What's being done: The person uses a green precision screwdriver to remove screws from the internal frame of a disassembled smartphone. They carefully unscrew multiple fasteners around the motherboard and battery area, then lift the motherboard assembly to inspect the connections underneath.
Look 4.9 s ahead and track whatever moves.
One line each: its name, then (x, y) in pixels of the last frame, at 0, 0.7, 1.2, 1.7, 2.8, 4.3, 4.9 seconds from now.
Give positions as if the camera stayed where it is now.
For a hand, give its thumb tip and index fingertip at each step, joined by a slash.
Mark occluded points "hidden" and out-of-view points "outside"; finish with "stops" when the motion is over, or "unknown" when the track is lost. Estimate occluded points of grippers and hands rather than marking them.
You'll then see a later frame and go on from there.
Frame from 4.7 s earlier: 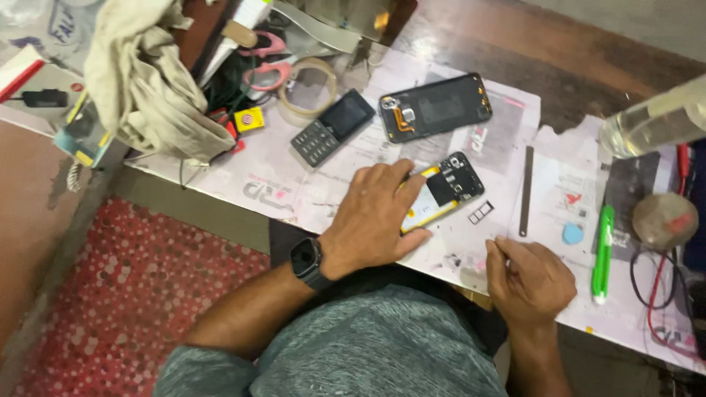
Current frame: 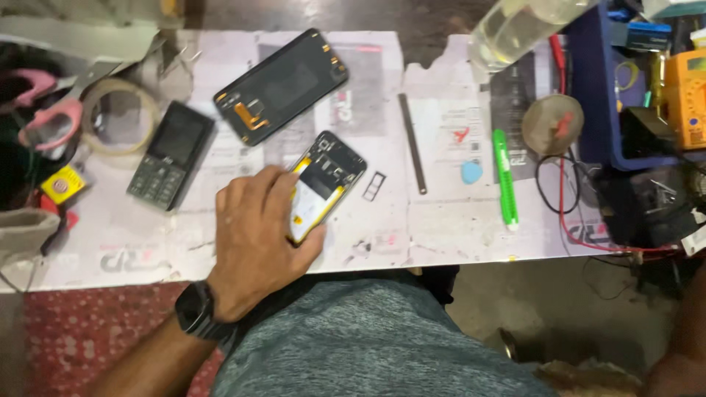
green precision screwdriver: hidden (407, 172) (388, 118) (399, 121) (364, 142) (400, 120) (414, 133)
opened smartphone with yellow-edged battery: (321, 187) (313, 177) (309, 167) (311, 163) (312, 166) (315, 165) (323, 159)
left hand: (319, 228)/(295, 173) (317, 214)/(291, 162) (316, 207)/(293, 156) (315, 204)/(281, 143) (310, 224)/(270, 154) (344, 217)/(321, 150) (336, 201)/(320, 155)
right hand: (646, 76)/(647, 80) (403, 180)/(400, 164) (394, 121)/(405, 90) (400, 128)/(412, 97) (349, 169)/(353, 129) (390, 126)/(398, 101) (422, 143)/(459, 111)

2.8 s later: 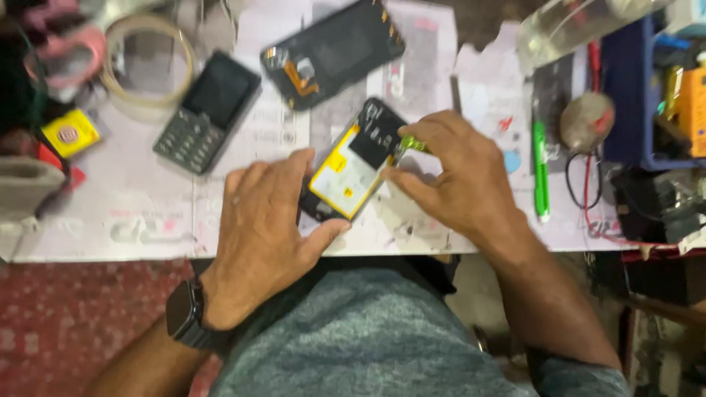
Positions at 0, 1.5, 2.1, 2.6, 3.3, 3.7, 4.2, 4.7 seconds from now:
green precision screwdriver: (410, 143) (459, 125) (470, 140) (447, 154) (445, 158) (440, 160) (413, 168) (410, 169)
opened smartphone with yellow-edged battery: (352, 165) (355, 164) (357, 156) (362, 153) (361, 157) (360, 158) (358, 158) (355, 163)
left hand: (342, 227)/(309, 148) (382, 224)/(364, 148) (369, 203)/(356, 151) (368, 203)/(356, 154) (362, 209)/(356, 154) (363, 209)/(356, 155) (361, 205)/(355, 152) (360, 208)/(352, 159)
right hand: (388, 170)/(402, 128) (447, 131)/(459, 104) (474, 151)/(532, 124) (450, 168)/(503, 131) (449, 170)/(497, 133) (445, 171)/(490, 135) (407, 200)/(424, 170) (409, 202)/(420, 179)

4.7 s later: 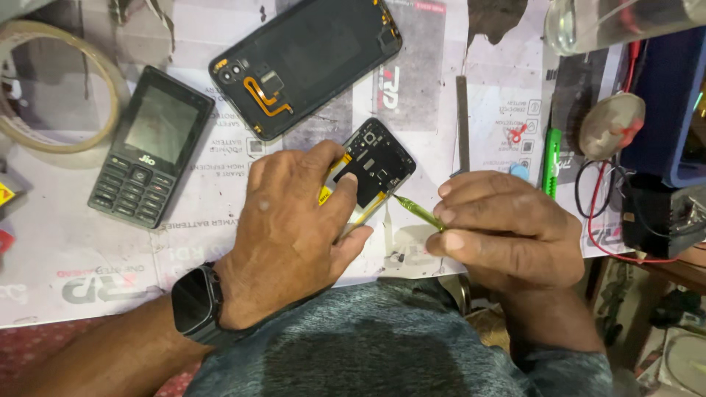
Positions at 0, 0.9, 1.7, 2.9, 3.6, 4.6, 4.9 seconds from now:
green precision screwdriver: (428, 217) (435, 217) (442, 214) (434, 211) (442, 215) (447, 210) (448, 208)
right hand: (425, 252)/(441, 239) (445, 236)/(457, 231) (453, 236)/(459, 224) (457, 231)/(460, 223) (446, 230)/(455, 224) (442, 224)/(459, 212) (448, 207)/(470, 200)

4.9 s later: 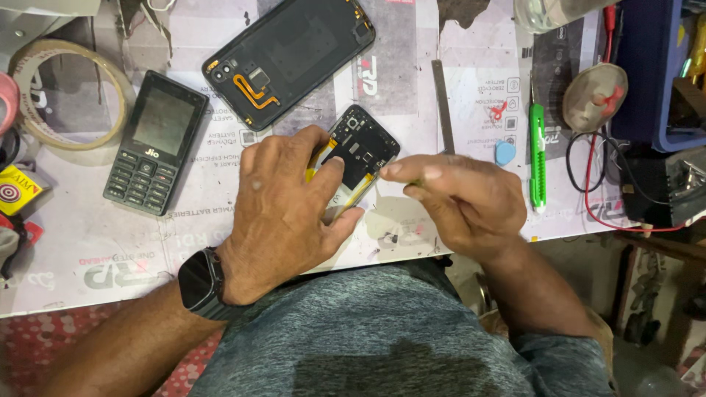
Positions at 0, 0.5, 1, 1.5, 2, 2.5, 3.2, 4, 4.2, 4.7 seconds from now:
green precision screwdriver: (410, 182) (425, 175) (417, 160) (407, 153) (405, 157) (405, 154) (394, 155) (395, 161) (383, 167) (373, 171)
left hand: (357, 218)/(341, 166) (362, 204)/(354, 171) (355, 220)/(347, 179) (355, 223)/(347, 182) stops
right hand: (413, 183)/(425, 170) (427, 177)/(457, 150) (417, 165)/(461, 135) (408, 160)/(454, 125) (405, 166)/(448, 129) (403, 161)/(447, 122) (402, 158)/(426, 140) (403, 167)/(420, 145) (379, 186)/(394, 163) (379, 200)/(385, 185)

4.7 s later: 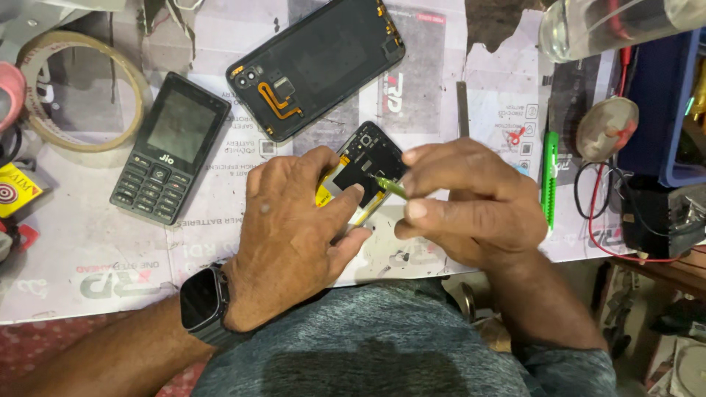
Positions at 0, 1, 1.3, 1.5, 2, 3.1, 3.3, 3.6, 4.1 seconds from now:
opened smartphone with yellow-edged battery: (351, 183) (348, 183) (347, 183) (348, 180) (349, 180) (357, 170) (358, 171) (352, 170) (346, 174)
left hand: (364, 240)/(361, 192) (363, 238)/(359, 191) (362, 238)/(358, 192) (362, 236)/(358, 190) (360, 234)/(358, 189) (364, 231)/(365, 184) (369, 226)/(366, 184) (361, 221)/(361, 176) (357, 221)/(353, 179)
right hand: (401, 219)/(410, 205) (395, 212)/(406, 190) (398, 204)/(404, 189) (401, 209)/(405, 197) (398, 199)/(412, 174) (405, 201)/(407, 191) (411, 196)/(413, 191) (398, 207)/(400, 196) (395, 207)/(392, 198)

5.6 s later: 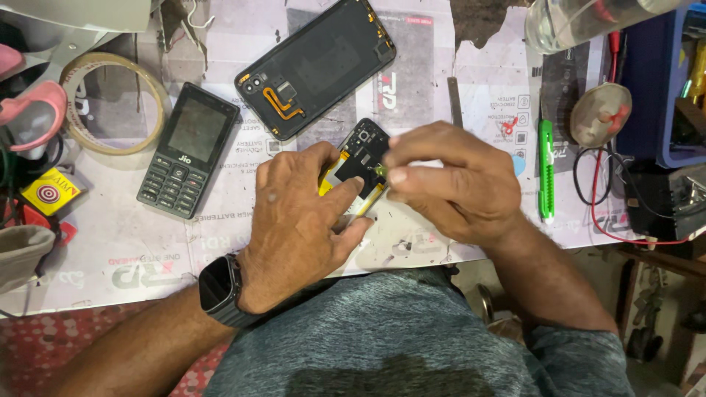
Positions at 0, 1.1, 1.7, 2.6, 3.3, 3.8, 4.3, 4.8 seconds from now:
green precision screwdriver: (382, 172) (382, 170) (382, 168) (397, 156) (435, 156) (448, 147) (409, 140) (393, 137)
opened smartphone with yellow-edged battery: (352, 176) (350, 178) (351, 176) (349, 183) (355, 207) (355, 207) (355, 183) (352, 183)
left hand: (365, 227)/(360, 183) (365, 229)/(359, 182) (367, 228)/(360, 184) (351, 208)/(340, 188) (350, 157)/(344, 165) (329, 155)/(317, 99) (362, 231)/(347, 175) (362, 237)/(344, 173)
right hand: (395, 183)/(395, 172) (392, 181)/(394, 158) (396, 168)/(398, 150) (400, 154)/(413, 129) (441, 154)/(470, 127) (448, 146)/(481, 113) (413, 146)/(448, 107) (401, 141)/(432, 105)

